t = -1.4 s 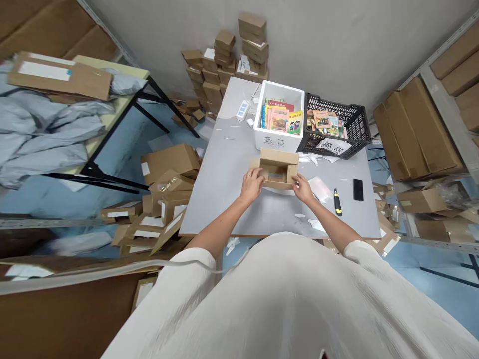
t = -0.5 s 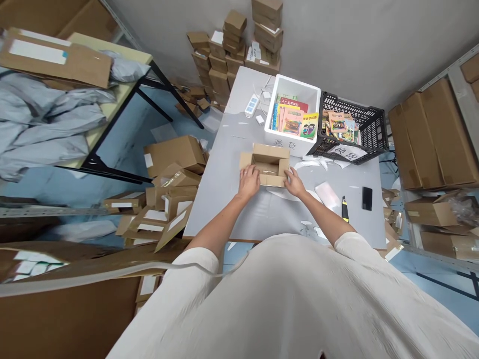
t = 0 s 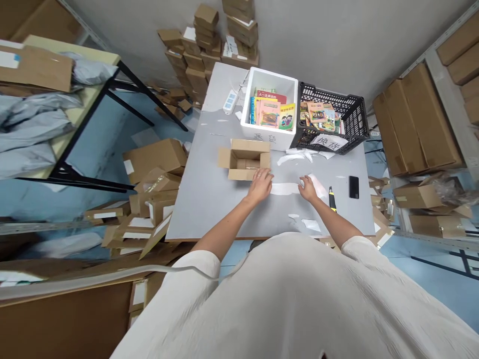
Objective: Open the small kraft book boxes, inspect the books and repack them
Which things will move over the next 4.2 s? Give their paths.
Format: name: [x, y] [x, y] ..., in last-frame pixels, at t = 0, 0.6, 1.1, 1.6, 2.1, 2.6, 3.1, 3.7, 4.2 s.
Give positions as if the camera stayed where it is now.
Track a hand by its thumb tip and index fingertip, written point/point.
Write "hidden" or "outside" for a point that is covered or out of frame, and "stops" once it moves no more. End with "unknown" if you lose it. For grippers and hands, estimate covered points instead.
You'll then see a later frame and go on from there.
small pink picture book: [317, 186] [311, 186] [312, 184] [309, 185] [301, 182] [301, 190] [301, 189] [312, 191] [304, 193]
thin white wrapping sheet: [317, 186] [310, 186] [311, 185] [308, 187] [293, 192] [287, 194] [284, 196] [290, 196] [289, 196]
left hand: [269, 183]/[275, 178] [298, 204]/[301, 196] [300, 205]/[302, 192] [304, 204]/[304, 202] [284, 197]/[282, 196] [280, 206]/[280, 196] [282, 217]/[285, 207] stops
right hand: [299, 186]/[299, 178] [321, 192]/[317, 187] [307, 195]/[304, 196] [310, 196]/[310, 189] [304, 191]/[302, 192] [309, 197]/[308, 196] [293, 200]/[297, 194] [317, 195]/[315, 192] [312, 201]/[312, 195]

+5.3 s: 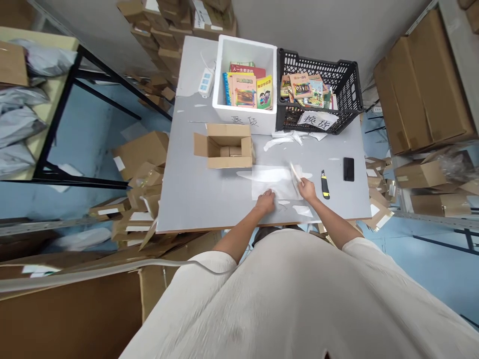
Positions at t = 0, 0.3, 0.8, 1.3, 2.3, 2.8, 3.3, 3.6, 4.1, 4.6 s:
small pink picture book: [296, 175] [291, 179] [292, 177] [292, 179] [292, 179] [288, 180] [289, 179] [292, 178] [307, 175] [306, 177]
left hand: [272, 204]/[275, 195] [271, 204]/[275, 195] [272, 204]/[275, 196] [271, 204]/[274, 196] [267, 198]/[268, 189] [277, 194]/[275, 187] [295, 192]/[279, 178] [288, 190]/[279, 180] [275, 190]/[272, 181] [281, 187]/[282, 184]
right hand: [301, 183]/[297, 183] [299, 184]/[296, 187] [294, 188]/[289, 184] [309, 184]/[309, 176] [296, 184]/[300, 183] [295, 183]/[296, 183] [293, 183]/[294, 185] [299, 180]/[298, 183] [313, 180]/[311, 178] [286, 188]/[282, 184]

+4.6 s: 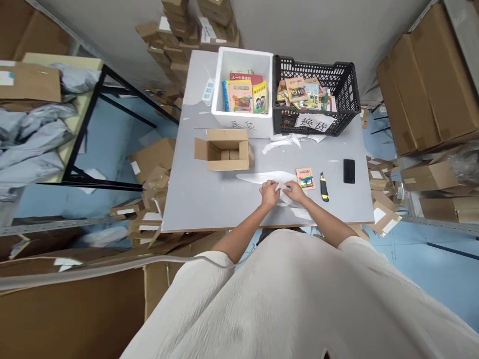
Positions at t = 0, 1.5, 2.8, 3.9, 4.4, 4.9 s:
small pink picture book: [305, 178] [305, 178] [305, 178] [304, 178] [295, 181] [290, 182]
thin white wrapping sheet: [280, 186] [233, 151] [222, 152] stops
left hand: [278, 189]/[280, 186] [227, 165]/[233, 161] [231, 162]/[240, 156] [296, 195]/[299, 188] [292, 201]/[293, 192] [292, 195]/[291, 193]
right hand: [284, 190]/[280, 187] [235, 157]/[235, 154] [251, 159]/[246, 158] [307, 187]/[305, 182] [301, 187]/[299, 185] [293, 188]/[294, 186]

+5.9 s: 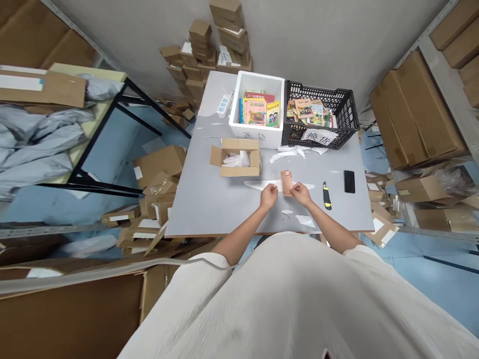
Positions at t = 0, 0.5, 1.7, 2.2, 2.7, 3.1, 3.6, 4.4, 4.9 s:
small open kraft box: [239, 158] [239, 158] [243, 160] [245, 163] [248, 164] [251, 164] [253, 167] [211, 193] [164, 196]
small pink picture book: [287, 182] [276, 181] [248, 114] [237, 109] stops
thin white wrapping sheet: [237, 160] [237, 160] [237, 160] [237, 160] [237, 160] [242, 162] [243, 169] [189, 212] [104, 228]
right hand: [289, 189]/[293, 190] [281, 192]/[280, 189] [256, 127]/[262, 128] [256, 130]/[256, 127] [265, 157]/[266, 157] [262, 165]/[260, 163] [264, 173]/[264, 173] [219, 207]/[220, 200] [150, 219]/[155, 207]

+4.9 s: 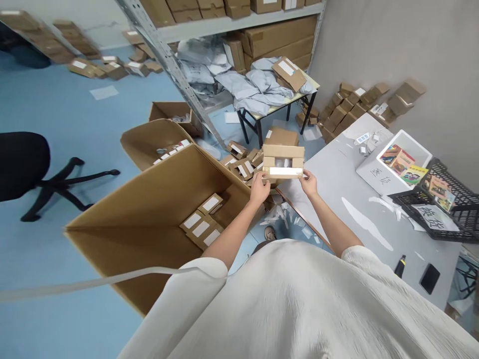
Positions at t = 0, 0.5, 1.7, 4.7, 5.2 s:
small open kraft box: [283, 163] [258, 167] stops
sealed kraft box with white label: [212, 237] [212, 237] [212, 237] [229, 236] [214, 230]
left hand: [266, 181]/[267, 175] [259, 188]/[262, 182] [197, 242]/[196, 234] [230, 244]/[226, 245] unknown
right hand: [298, 175]/[299, 170] [289, 180]/[287, 178] [218, 211]/[217, 211] unknown

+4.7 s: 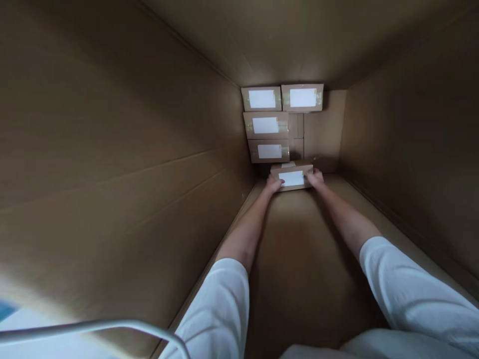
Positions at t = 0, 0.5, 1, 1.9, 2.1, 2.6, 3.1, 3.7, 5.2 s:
sealed kraft box with white label: [292, 177] [304, 184] [351, 212] outside outside outside outside outside hidden

